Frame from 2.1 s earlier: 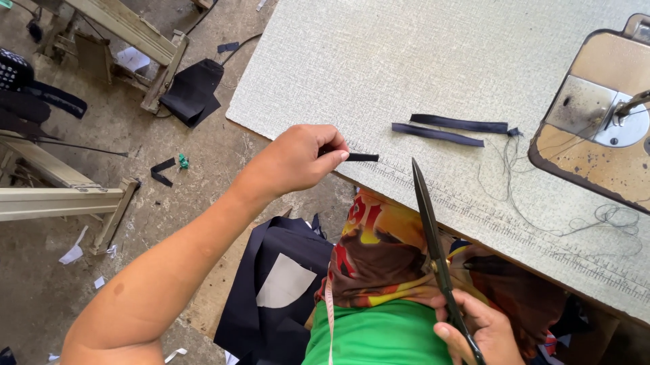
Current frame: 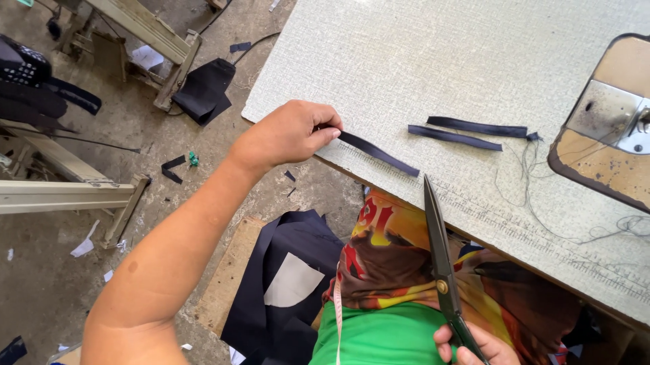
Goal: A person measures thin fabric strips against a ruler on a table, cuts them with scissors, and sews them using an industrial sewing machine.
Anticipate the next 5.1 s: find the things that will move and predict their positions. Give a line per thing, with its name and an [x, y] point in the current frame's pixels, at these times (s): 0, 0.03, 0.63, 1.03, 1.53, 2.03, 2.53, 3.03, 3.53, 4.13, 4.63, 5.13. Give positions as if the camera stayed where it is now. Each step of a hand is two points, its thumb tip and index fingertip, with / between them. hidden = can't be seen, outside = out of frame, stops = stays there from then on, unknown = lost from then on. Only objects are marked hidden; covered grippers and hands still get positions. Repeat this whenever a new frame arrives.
large black-handled scissors: [443, 284] [443, 285] [427, 285] [425, 287] [433, 285] [436, 283] [435, 281] [433, 276] [436, 272] [528, 307] outside outside
short dark fabric strip: [477, 128] [477, 128] [477, 128] [477, 128] [477, 128] [477, 128] [477, 128] [477, 128] [477, 128] [477, 128] [508, 109] [494, 110]
short navy fabric strip: [455, 138] [455, 138] [455, 138] [455, 138] [455, 138] [455, 138] [455, 138] [455, 138] [455, 138] [455, 138] [494, 122] [475, 121]
short navy fabric strip: [374, 151] [374, 152] [376, 152] [377, 150] [375, 153] [375, 152] [390, 140] [442, 157] [466, 162] [480, 148] [501, 150] [481, 132]
left hand: [337, 133]/[340, 136] [338, 134]/[341, 137] [339, 135]/[342, 134] [340, 132]/[341, 132] [340, 134]/[341, 135] [338, 133]/[330, 135] [343, 137]/[341, 140] [396, 164]/[392, 172] [413, 175]/[410, 180] [363, 161]/[335, 156] [480, 140]/[471, 144] [466, 131]/[471, 87]
right hand: [457, 351]/[436, 340] [457, 351]/[436, 340] [437, 352]/[421, 342] [433, 351]/[419, 342] [453, 350]/[427, 344] [456, 349]/[430, 340] [442, 345]/[426, 332] [437, 346]/[423, 314] [425, 332]/[425, 309] outside/[514, 340] outside outside

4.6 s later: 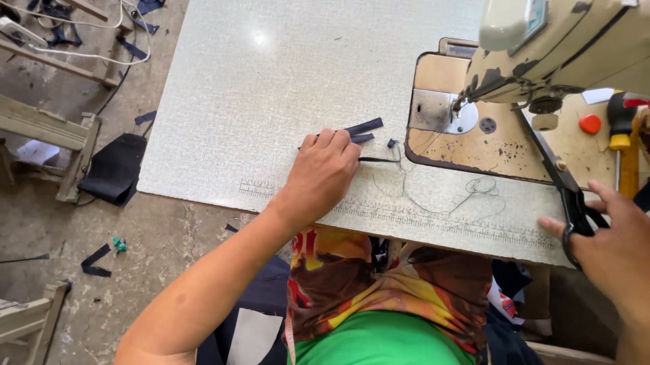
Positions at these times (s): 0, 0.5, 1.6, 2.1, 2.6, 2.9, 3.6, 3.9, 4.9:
large black-handled scissors: [562, 172] [552, 161] [623, 179] stops
short dark fabric strip: [361, 128] [353, 130] [339, 123] [339, 124] [511, 259] outside hidden hidden hidden
short navy fabric strip: [360, 139] [347, 141] [334, 125] [334, 126] [500, 259] outside hidden hidden hidden
short navy fabric strip: [370, 159] [351, 149] [333, 126] [334, 127] [500, 259] outside hidden hidden hidden
small fabric scrap with thread: [392, 143] [392, 143] [481, 123] hidden hidden hidden hidden hidden hidden
left hand: [352, 156]/[348, 160] [342, 151]/[332, 116] [326, 130]/[326, 130] [325, 132]/[327, 132] [484, 264]/[478, 259] [405, 201]/[412, 184] [395, 190]/[399, 185] [389, 185]/[393, 186] [389, 189]/[394, 186]
right hand: [541, 222]/[594, 181] [546, 225]/[576, 173] [463, 126]/[463, 122] [506, 123]/[518, 103] [499, 258]/[495, 254] outside outside outside outside

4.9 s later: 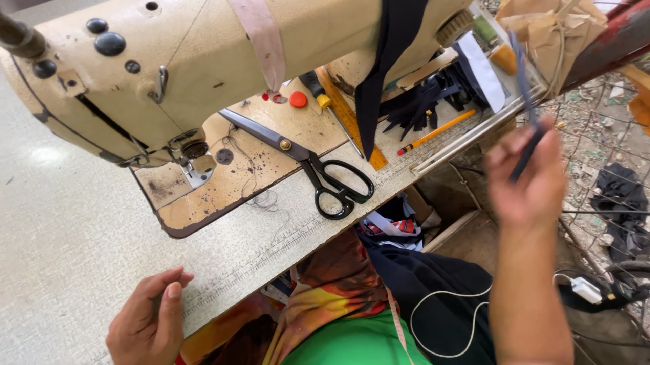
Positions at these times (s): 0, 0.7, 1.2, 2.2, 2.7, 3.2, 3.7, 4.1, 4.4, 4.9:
long navy fabric strip: [530, 112] [183, 324] [208, 349] outside outside outside outside outside outside outside
left hand: [174, 284]/[183, 272] [196, 321]/[214, 300] [253, 334]/[263, 340] outside outside outside outside outside [173, 361]/[181, 353] outside
right hand: [546, 136]/[543, 124] [309, 352]/[303, 339] [222, 340]/[214, 324] outside outside outside [132, 358]/[139, 344] [134, 331]/[140, 319] [130, 332]/[132, 323] outside

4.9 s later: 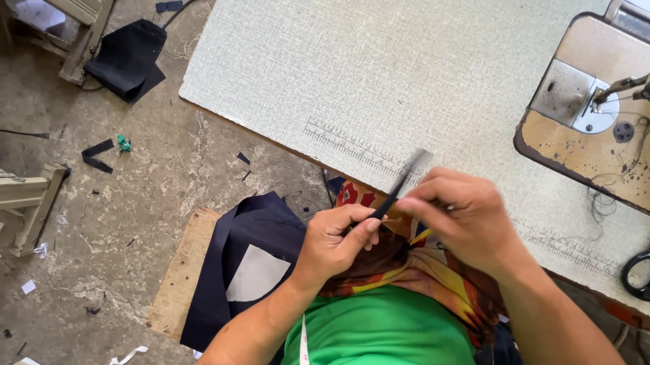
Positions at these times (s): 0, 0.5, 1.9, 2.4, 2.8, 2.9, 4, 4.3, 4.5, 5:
long navy fabric strip: [386, 205] [371, 192] [378, 198] [375, 174] [376, 174] [376, 174] [384, 158] [372, 178] [397, 136] [398, 134]
left hand: [374, 222]/[385, 220] [358, 215]/[368, 214] [364, 213]/[379, 213] [364, 198]/[368, 208] [357, 210]/[354, 213] [355, 210]/[351, 214] [341, 216]/[337, 221] [330, 211]/[325, 216] [359, 200]/[352, 205] [358, 202]/[356, 210]
right hand: [400, 207]/[404, 208] [366, 240]/[382, 237] [383, 190]/[382, 185] [380, 153]/[405, 156] [383, 150]/[404, 152] [383, 151]/[404, 151] [397, 123]/[421, 122] [378, 176]/[396, 165] [416, 91]/[443, 87] [422, 88]/[450, 86]

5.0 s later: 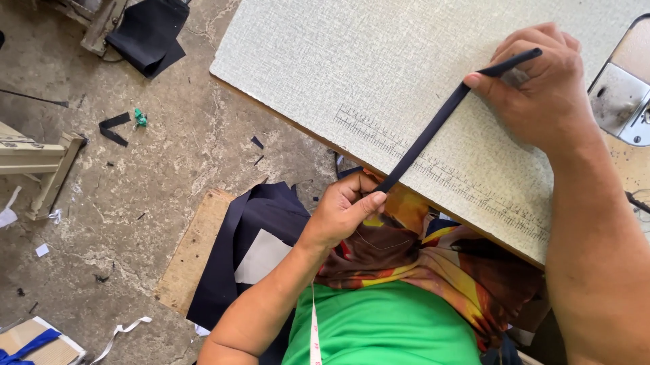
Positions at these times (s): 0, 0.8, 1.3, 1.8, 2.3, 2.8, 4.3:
long navy fabric strip: [432, 128] [430, 114] [481, 106] [484, 113] [486, 115] [462, 104] [466, 100]
left hand: [383, 195]/[378, 203] [381, 187]/[378, 194] [398, 195]/[408, 185] [382, 192]/[380, 193] [372, 200]/[378, 206] [371, 198]/[380, 202] [370, 198]/[361, 209]
right hand: [461, 82]/[492, 82] [472, 86]/[487, 89] [413, 172]/[415, 165] [391, 168]/[404, 164] [394, 168]/[410, 162] [421, 123]/[446, 126] [443, 105]/[471, 105]

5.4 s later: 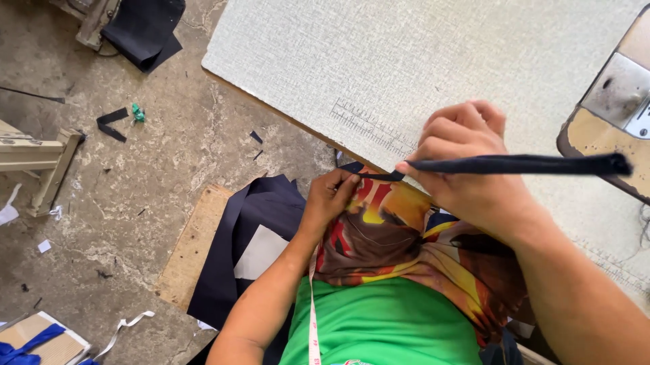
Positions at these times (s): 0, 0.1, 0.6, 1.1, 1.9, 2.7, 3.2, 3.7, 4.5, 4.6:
long navy fabric strip: [467, 164] [479, 122] [476, 183] [505, 138] [406, 173] [416, 183] [388, 180] [390, 183] [397, 182] [399, 181]
left hand: [355, 177]/[358, 186] [365, 179]/[367, 189] [358, 182]/[356, 194] [391, 206]/[392, 214] [364, 183]/[361, 195] [392, 201]/[387, 209] [373, 183]/[368, 192] [378, 190]/[382, 181] [387, 190]/[387, 193] [388, 189]/[387, 192]
right hand: [396, 166]/[421, 172] [416, 142]/[443, 144] [399, 172]/[420, 180] [404, 190]/[417, 188] [405, 164]/[433, 165] [392, 191]/[414, 191] [396, 176]/[429, 183] [397, 172]/[427, 181] [423, 164]/[422, 159] [403, 195]/[412, 164]

